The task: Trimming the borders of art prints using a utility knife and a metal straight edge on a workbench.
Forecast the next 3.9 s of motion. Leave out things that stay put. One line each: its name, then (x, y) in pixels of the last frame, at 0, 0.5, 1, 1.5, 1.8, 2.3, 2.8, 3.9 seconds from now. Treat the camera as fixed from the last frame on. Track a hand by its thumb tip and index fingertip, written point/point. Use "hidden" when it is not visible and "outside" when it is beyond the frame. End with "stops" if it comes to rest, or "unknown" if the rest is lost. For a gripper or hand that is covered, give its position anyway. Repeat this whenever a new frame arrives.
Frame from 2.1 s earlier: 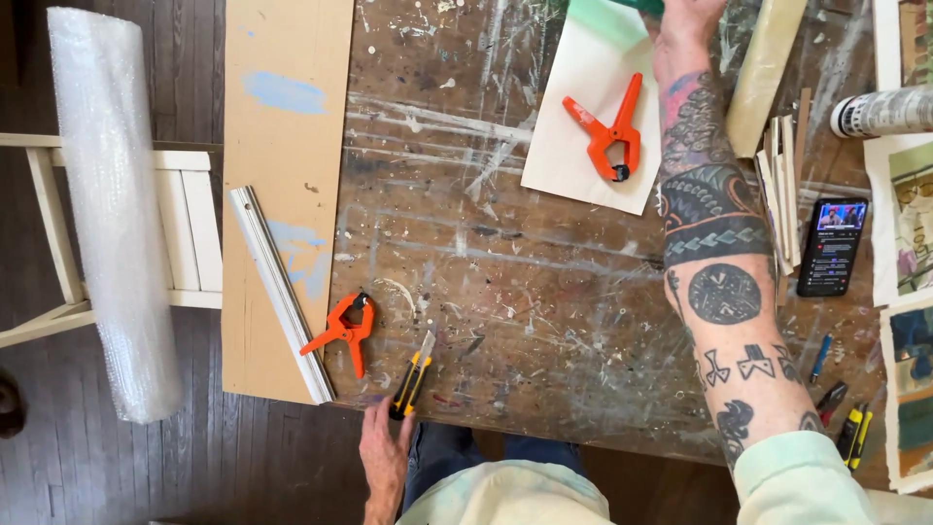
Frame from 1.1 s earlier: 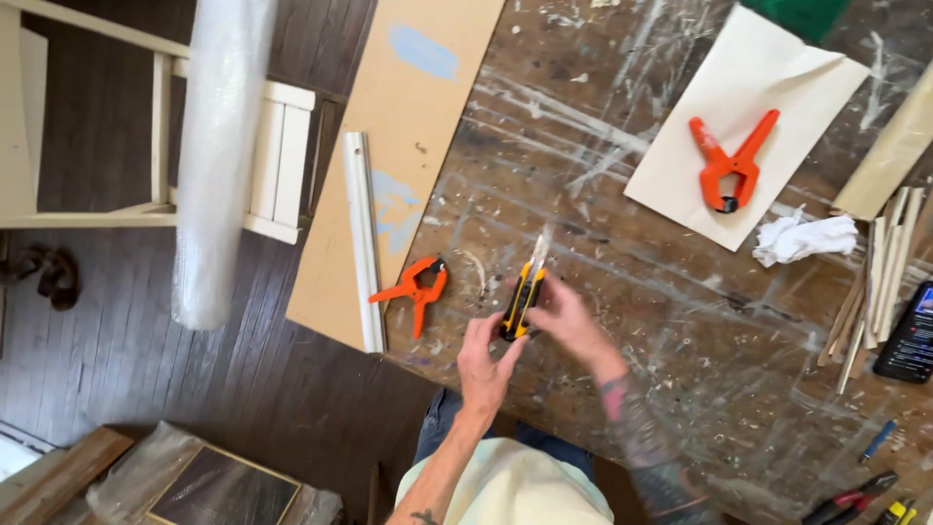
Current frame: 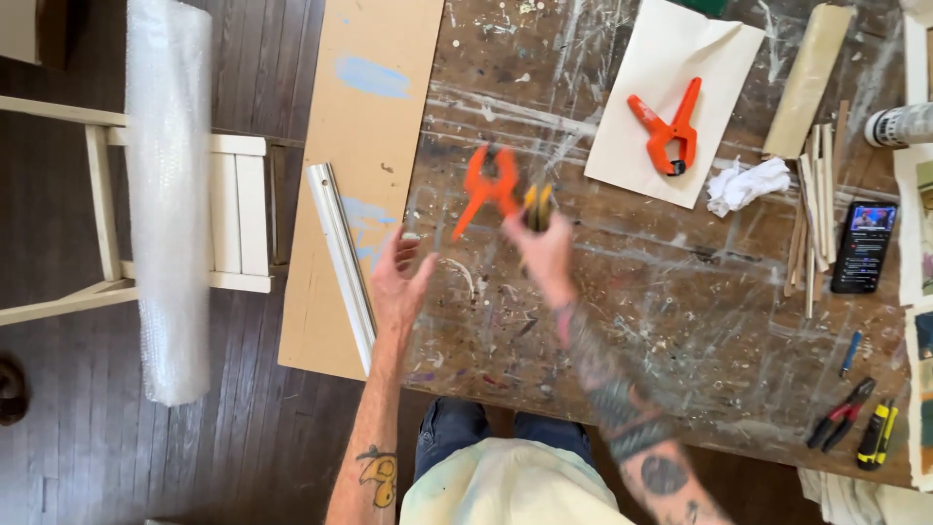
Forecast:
yellow and black utility knife: (536, 207) (591, 63) (718, 235) (771, 64) (771, 76) stops
orange spring clamp: (488, 190) (553, 31) (553, 21) stops
metal straight edge: (341, 268) (340, 265) (362, 256) (572, 198) (670, 58) outside outside outside
long white board with art prints: (918, 233) (918, 233) (918, 233) (918, 233) (918, 233) (918, 233) (918, 233) (912, 196)
left hand: (438, 257)/(403, 226) (371, 315)/(334, 307) (403, 309)/(381, 308) (589, 267)/(561, 242) (666, 140)/(636, 94) (577, 42)/(567, 3) (615, 157)/(596, 121) (893, 356)/(843, 342)
right hand: (493, 221)/(514, 222) (560, 69)/(573, 62) (695, 245)/(727, 229) (750, 78)/(804, 51) (737, 212)/(742, 206) (676, 513)/(667, 504) outside outside

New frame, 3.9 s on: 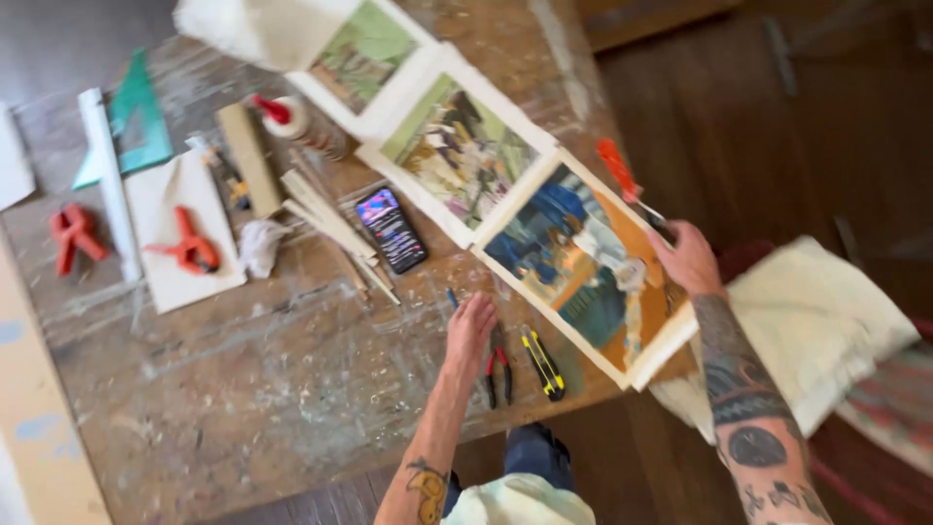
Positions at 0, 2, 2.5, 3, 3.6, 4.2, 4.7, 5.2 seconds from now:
long white board with art prints: (459, 146) (705, 291) (716, 408) (315, 390) (115, 464) (44, 489) (96, 492) outside
left hand: (481, 292)/(477, 294) (617, 362)/(608, 331) (574, 448)/(573, 409) outside/(229, 515) outside outside outside outside

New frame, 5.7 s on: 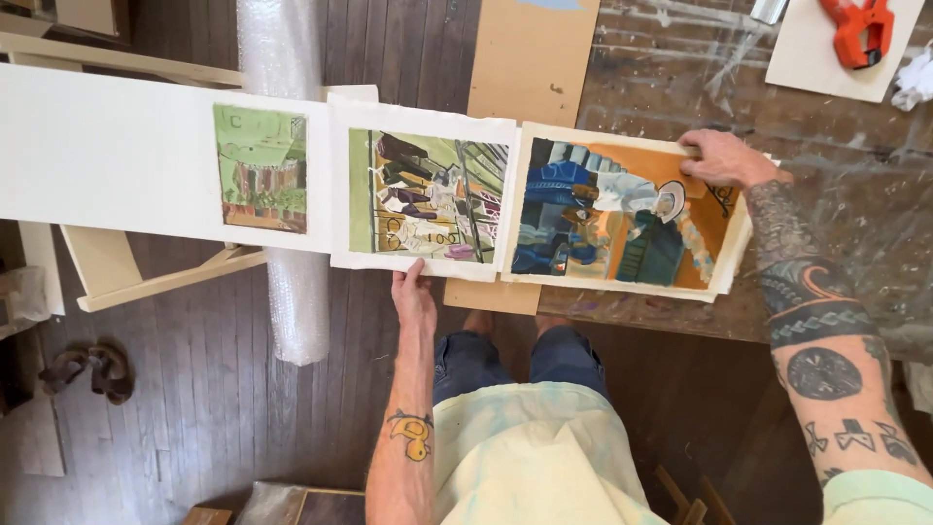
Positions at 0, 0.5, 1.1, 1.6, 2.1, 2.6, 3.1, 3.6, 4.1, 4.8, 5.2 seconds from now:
orange spring clamp: (860, 26) (860, 26) (860, 26) (860, 26) (860, 26) (860, 26) (860, 26) (860, 26) (850, 59) (809, 238) (794, 240)
cream sheet of paper: (837, 47) (837, 47) (837, 47) (837, 47) (837, 47) (837, 47) (837, 47) (837, 47) (829, 55) (607, 186) (467, 210)
long white board with art prints: (423, 194) (421, 198) (416, 200) (421, 195) (415, 197) (406, 192) (402, 198) (400, 202) (393, 197) stops
left hand: (421, 261)/(411, 253) (415, 263)/(409, 265) (403, 271)/(393, 262) (406, 257)/(394, 253) (402, 254)/(389, 253) (399, 250)/(386, 251) (385, 278)/(379, 275) (536, 245)/(534, 240) (794, 76)/(740, 77) (558, 253)/(554, 254) (425, 271)/(421, 260)
right hand: (682, 164)/(679, 147) (672, 176)/(674, 145) (667, 338)/(700, 322) (686, 299)/(735, 290) (673, 299)/(717, 286) (662, 296)/(707, 283) (691, 292)/(718, 281) (815, 89)/(906, 67) (816, 83)/(873, 65) (776, 250)/(830, 246) (707, 258)/(732, 244)

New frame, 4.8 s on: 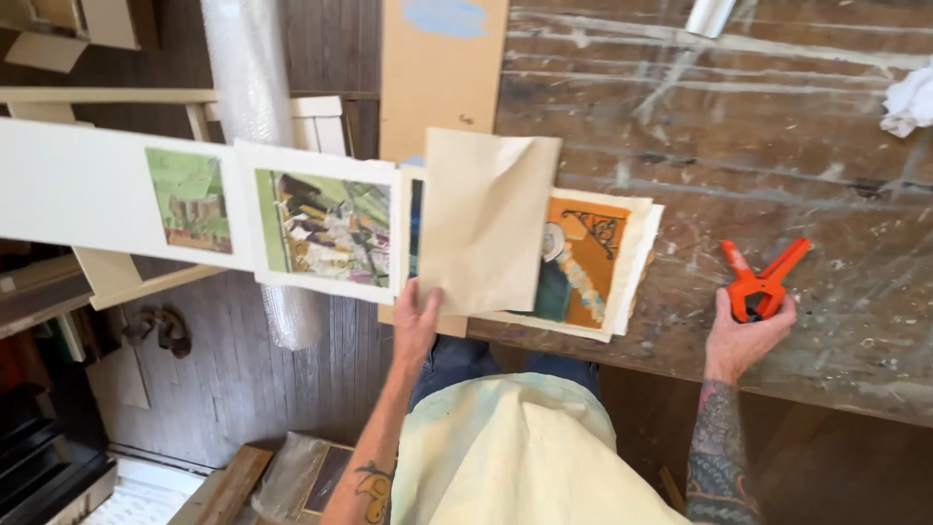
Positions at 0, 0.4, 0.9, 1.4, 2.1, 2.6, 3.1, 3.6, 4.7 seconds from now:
cream sheet of paper: (485, 222) (365, 234) (337, 218) (335, 213) (331, 216) (313, 216) (314, 215) (337, 215) (333, 212)
long white board with art prints: (324, 226) (324, 226) (324, 226) (324, 226) (309, 210) (321, 210) (317, 211) (318, 212) (325, 214)
left hand: (439, 289)/(440, 287) (328, 293)/(330, 279) (306, 269)/(301, 258) (365, 248)/(351, 187) (368, 214)/(338, 153) (357, 241)/(340, 181) (367, 238)/(353, 187) (392, 224)/(370, 180) (387, 225)/(374, 182)
right hand: (722, 291)/(784, 294) (611, 302)/(635, 290) (373, 300)/(371, 272) (380, 292)/(377, 264) (570, 329)/(609, 336) (605, 300)/(643, 299) (599, 303)/(633, 295) (598, 302)/(632, 293) (639, 301)/(643, 300)

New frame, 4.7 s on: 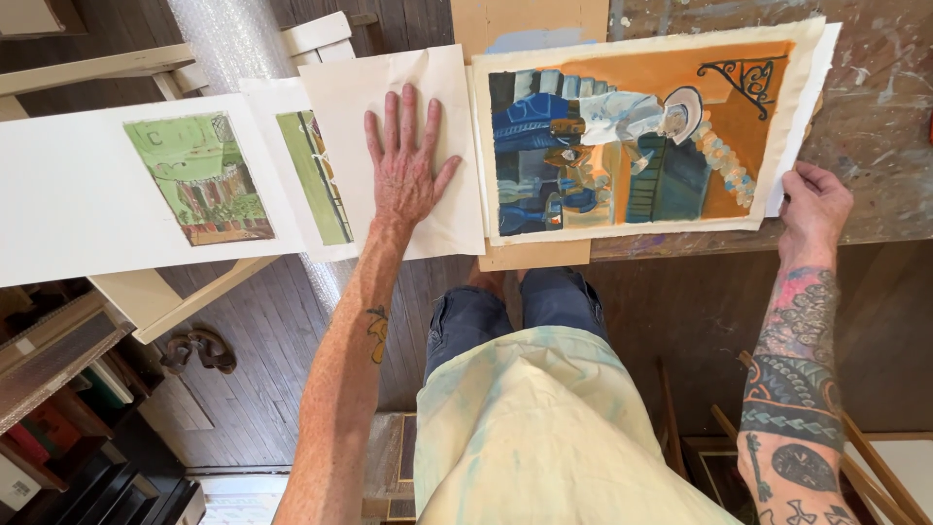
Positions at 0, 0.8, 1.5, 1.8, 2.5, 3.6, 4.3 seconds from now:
metal straight edge: hidden hidden hidden hidden outside outside (462, 150)
cream sheet of paper: (394, 155) (399, 153) (401, 159) (400, 156) (407, 159) (395, 162) (376, 167)
left hand: (464, 154)/(436, 100) (478, 174)/(456, 89) (471, 182)/(455, 90) (464, 186)/(455, 96) (471, 182)/(457, 96) (465, 185)/(450, 95) (452, 186)/(446, 100)
right hand: (786, 170)/(789, 167) (786, 166)/(790, 165) (785, 171)/(794, 162) (778, 167)/(790, 159) outside outside (477, 290)/(487, 270)

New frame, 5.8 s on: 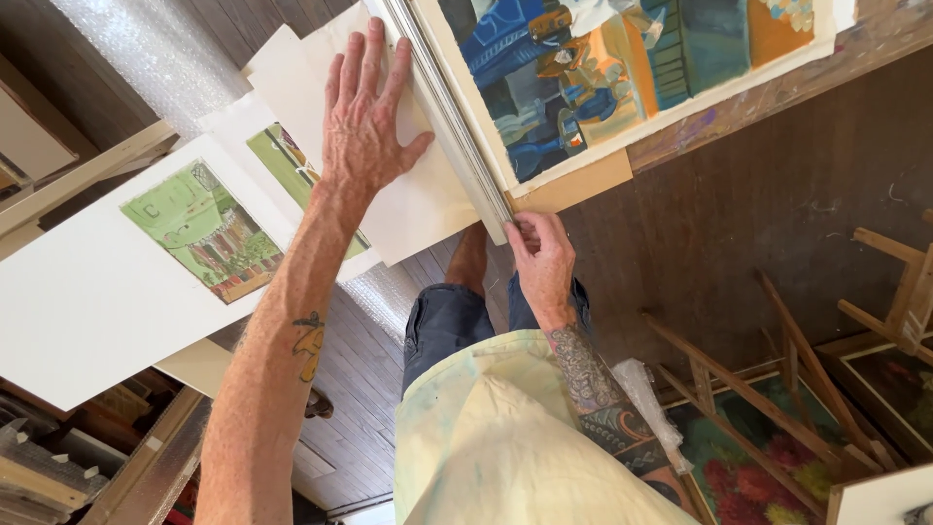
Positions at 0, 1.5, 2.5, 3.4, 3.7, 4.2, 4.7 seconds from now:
metal straight edge: (445, 109) (449, 108) (449, 109) (446, 109) (421, 76) (424, 91) (429, 92)
left hand: (433, 134)/(402, 41) (453, 155)/(416, 49) (448, 150)/(414, 46) (457, 156)/(406, 40) (455, 159)/(409, 38) (458, 168)/(415, 52) (461, 173)/(419, 56)
right hand: (507, 227)/(515, 218) (516, 225)/(517, 210) (508, 220)/(514, 213) (508, 231)/(534, 230) (556, 208)/(564, 222) outside unknown

